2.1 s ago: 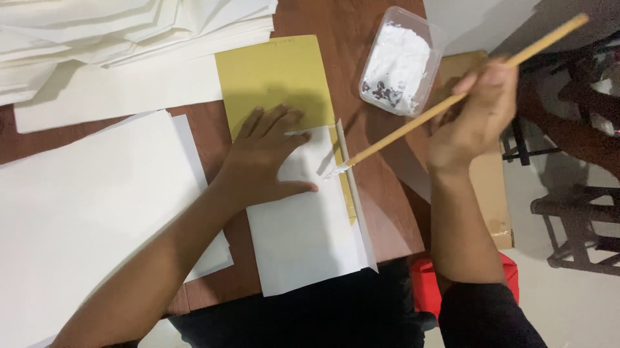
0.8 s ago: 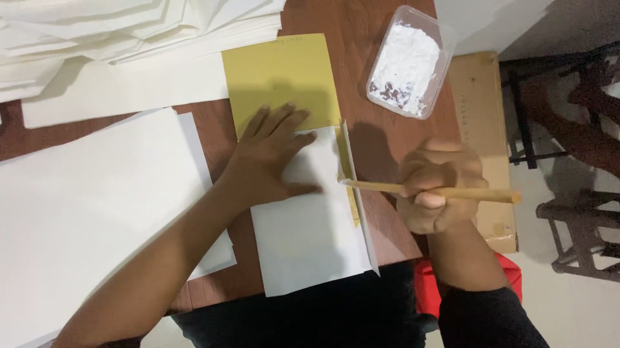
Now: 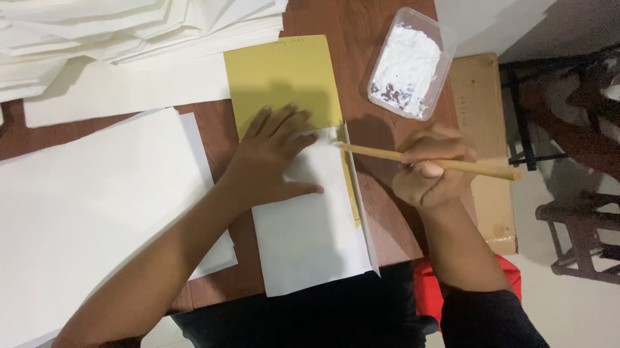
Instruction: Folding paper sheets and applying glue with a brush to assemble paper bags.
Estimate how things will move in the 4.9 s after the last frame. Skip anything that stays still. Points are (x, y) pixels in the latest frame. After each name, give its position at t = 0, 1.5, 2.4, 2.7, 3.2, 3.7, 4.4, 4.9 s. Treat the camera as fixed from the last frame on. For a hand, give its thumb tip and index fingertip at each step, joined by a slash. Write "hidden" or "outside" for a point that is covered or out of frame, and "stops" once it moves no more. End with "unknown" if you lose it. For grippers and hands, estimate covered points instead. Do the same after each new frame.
wooden-handled glue brush: (426, 159) (436, 154) (437, 189) (446, 225) (553, 137) (509, 120) (421, 137) (423, 149)
left hand: (321, 189)/(313, 137) (324, 200)/(316, 135) (324, 211)/(311, 132) (326, 208)/(310, 139) (323, 208)/(312, 138) (323, 202)/(312, 140) (324, 214)/(315, 134) (322, 212)/(314, 137)
right hand: (428, 157)/(415, 148) (453, 144)/(418, 155) (438, 205)/(424, 174) (445, 220)/(441, 188) (594, 144)/(572, 117) (540, 124)/(520, 116) (438, 112)/(415, 128) (427, 146)/(412, 143)

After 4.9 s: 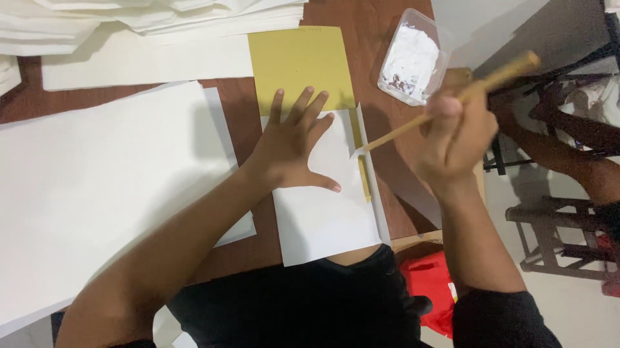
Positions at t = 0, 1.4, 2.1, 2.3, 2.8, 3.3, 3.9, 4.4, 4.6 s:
wooden-handled glue brush: (444, 108) (460, 191) (466, 202) (481, 218) (488, 230) (510, 188) (496, 58) (479, 101) (432, 90)
left hand: (336, 189)/(327, 121) (340, 190)/(329, 116) (339, 191)/(329, 116) (341, 190)/(330, 116) (340, 198)/(329, 112) (341, 198)/(330, 112) (343, 197)/(326, 110) stops
right hand: (451, 100)/(430, 108) (478, 196)/(461, 180) (485, 207)/(467, 194) (501, 229)/(484, 207) (501, 232)/(484, 217) (558, 212)/(549, 187) (514, 50)/(497, 52) (500, 87)/(471, 97) (442, 68)/(422, 87)

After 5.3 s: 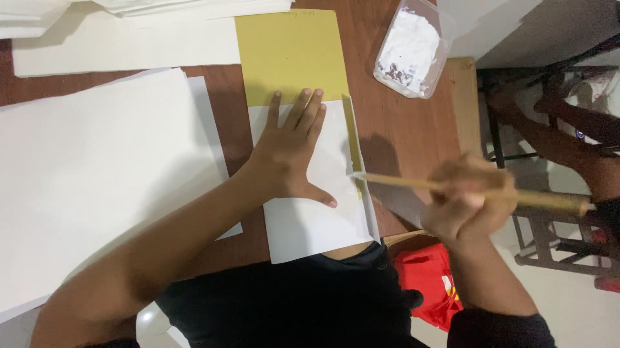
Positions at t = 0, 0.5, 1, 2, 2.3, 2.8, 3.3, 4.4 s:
wooden-handled glue brush: (470, 191) (470, 261) (467, 281) (537, 92) (515, 48) (516, 139) (419, 126) (500, 288)
right hand: (465, 183)/(456, 168) (466, 267)/(474, 252) (479, 303)/(460, 279) (569, 107)/(555, 95) (532, 40)/(513, 37) (610, 134)/(566, 110) (420, 112)/(406, 131) (468, 269)/(493, 273)

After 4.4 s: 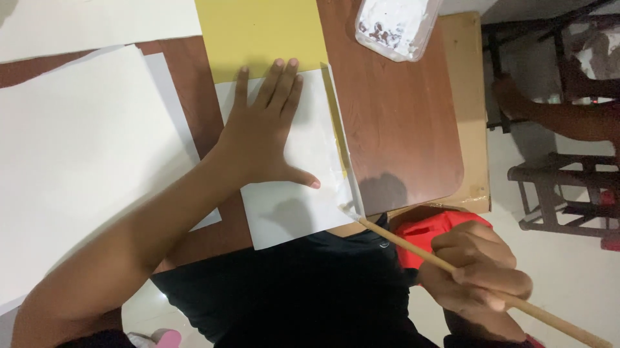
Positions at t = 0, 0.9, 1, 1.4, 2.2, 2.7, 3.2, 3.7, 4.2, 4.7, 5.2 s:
wooden-handled glue brush: (480, 282) (486, 270) (486, 270) (484, 261) (481, 281) (470, 342) outside (543, 237) (429, 70) (401, 77) (400, 70)
left hand: (317, 188)/(297, 77) (318, 187)/(296, 75) (319, 187)/(297, 75) (318, 185)/(298, 74) (319, 185)/(301, 73) (320, 187)/(301, 76) (313, 182)/(291, 72) (295, 129)/(288, 86) (282, 139)/(279, 93) (285, 137)/(282, 95) (286, 142)/(284, 98)
right hand: (446, 261)/(473, 265) (479, 284)/(468, 256) (484, 281)/(468, 259) (491, 272)/(469, 250) (548, 344)/(522, 295) (492, 327)/(470, 289) outside outside/(586, 167) (468, 83)/(457, 63) (406, 138)/(444, 95) (374, 238)/(412, 177)

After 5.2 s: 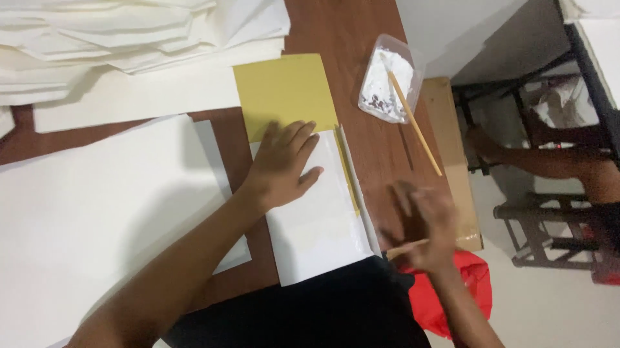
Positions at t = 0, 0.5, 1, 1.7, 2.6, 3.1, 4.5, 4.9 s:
right hand: (397, 243)/(420, 192) (367, 253)/(364, 226) (360, 251)/(351, 231) (357, 250)/(347, 232) (372, 274)/(355, 248) (355, 221)/(344, 186) (340, 206)/(332, 171) (330, 166)/(324, 138)

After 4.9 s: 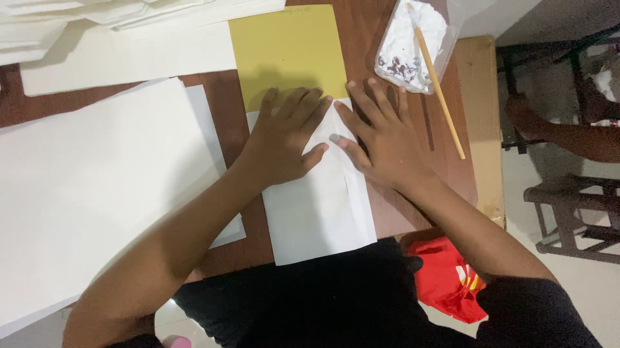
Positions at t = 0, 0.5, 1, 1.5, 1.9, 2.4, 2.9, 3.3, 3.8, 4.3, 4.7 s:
wooden-handled glue brush: (435, 82) (435, 82) (435, 82) (435, 82) (435, 82) (435, 82) (457, 57) (486, 79) (500, 82) (484, 82) (429, 93)
folded white paper sheet: (312, 179) (312, 179) (312, 179) (312, 179) (312, 179) (312, 179) (299, 193) (308, 189) (312, 191) (312, 193) (319, 193)
yellow cardboard template: (289, 57) (289, 57) (289, 57) (289, 57) (289, 57) (289, 57) (273, 69) (288, 63) (292, 69) (302, 65) (314, 71)
left hand: (324, 143)/(329, 101) (325, 142)/(327, 99) (322, 144)/(322, 96) (326, 137)/(328, 105) (338, 123)/(335, 108) (326, 129)/(330, 109) (297, 146)/(309, 121) (311, 157)/(312, 105) (306, 143)/(316, 107) (311, 143)/(322, 98) (310, 121)/(313, 117)
right hand: (339, 140)/(336, 106) (345, 217)/(346, 170) (348, 274)/(350, 226) (360, 281)/(357, 244) (381, 252)/(383, 235) (427, 154)/(466, 136) (460, 81)/(474, 61) (482, 73)/(465, 68) (503, 81)/(480, 74) (473, 76)/(469, 74) (446, 106)/(430, 96)

